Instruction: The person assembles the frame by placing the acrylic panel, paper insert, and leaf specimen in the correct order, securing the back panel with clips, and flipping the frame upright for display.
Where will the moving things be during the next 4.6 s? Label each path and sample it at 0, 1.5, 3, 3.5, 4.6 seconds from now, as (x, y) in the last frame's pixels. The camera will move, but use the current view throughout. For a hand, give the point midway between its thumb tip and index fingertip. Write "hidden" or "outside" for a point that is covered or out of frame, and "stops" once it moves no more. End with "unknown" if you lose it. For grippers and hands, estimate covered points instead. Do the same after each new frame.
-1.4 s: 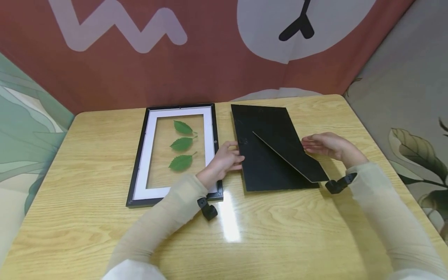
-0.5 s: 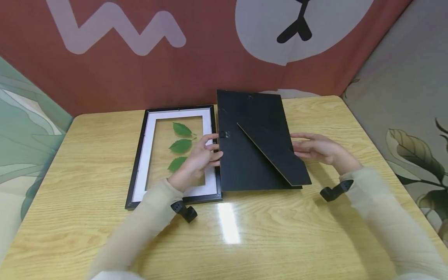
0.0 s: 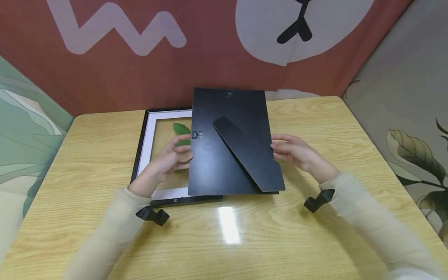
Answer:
black back panel with stand: (232, 141) (203, 148) (213, 147) (215, 152) (210, 154)
black picture frame with white mat: (176, 154) (178, 155) (201, 156) (208, 155) (210, 155)
left hand: (194, 145) (142, 148) (163, 155) (171, 155) (174, 155)
right hand: (274, 142) (244, 145) (251, 140) (252, 143) (248, 148)

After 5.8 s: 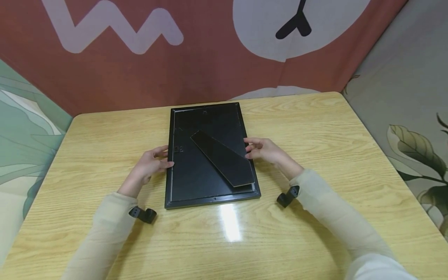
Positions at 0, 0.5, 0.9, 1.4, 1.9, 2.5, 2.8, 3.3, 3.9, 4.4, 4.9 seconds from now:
left hand: (173, 154) (174, 154) (174, 154) (172, 153) (173, 153) (173, 153) (173, 153) (174, 153) (173, 153) (185, 153) (219, 167)
right hand: (247, 147) (248, 148) (249, 150) (250, 152) (251, 163) (250, 164) (250, 165) (249, 168) (249, 164) (252, 162) (253, 161)

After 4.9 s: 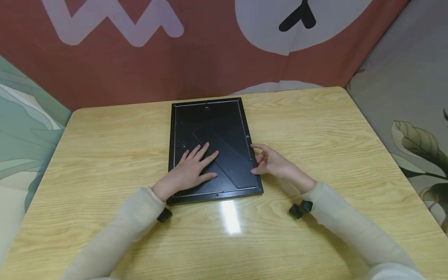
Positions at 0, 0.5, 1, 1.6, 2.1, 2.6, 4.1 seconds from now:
right hand: (254, 157) (251, 129) (245, 126) (245, 125) (245, 125) (244, 126) (240, 131)

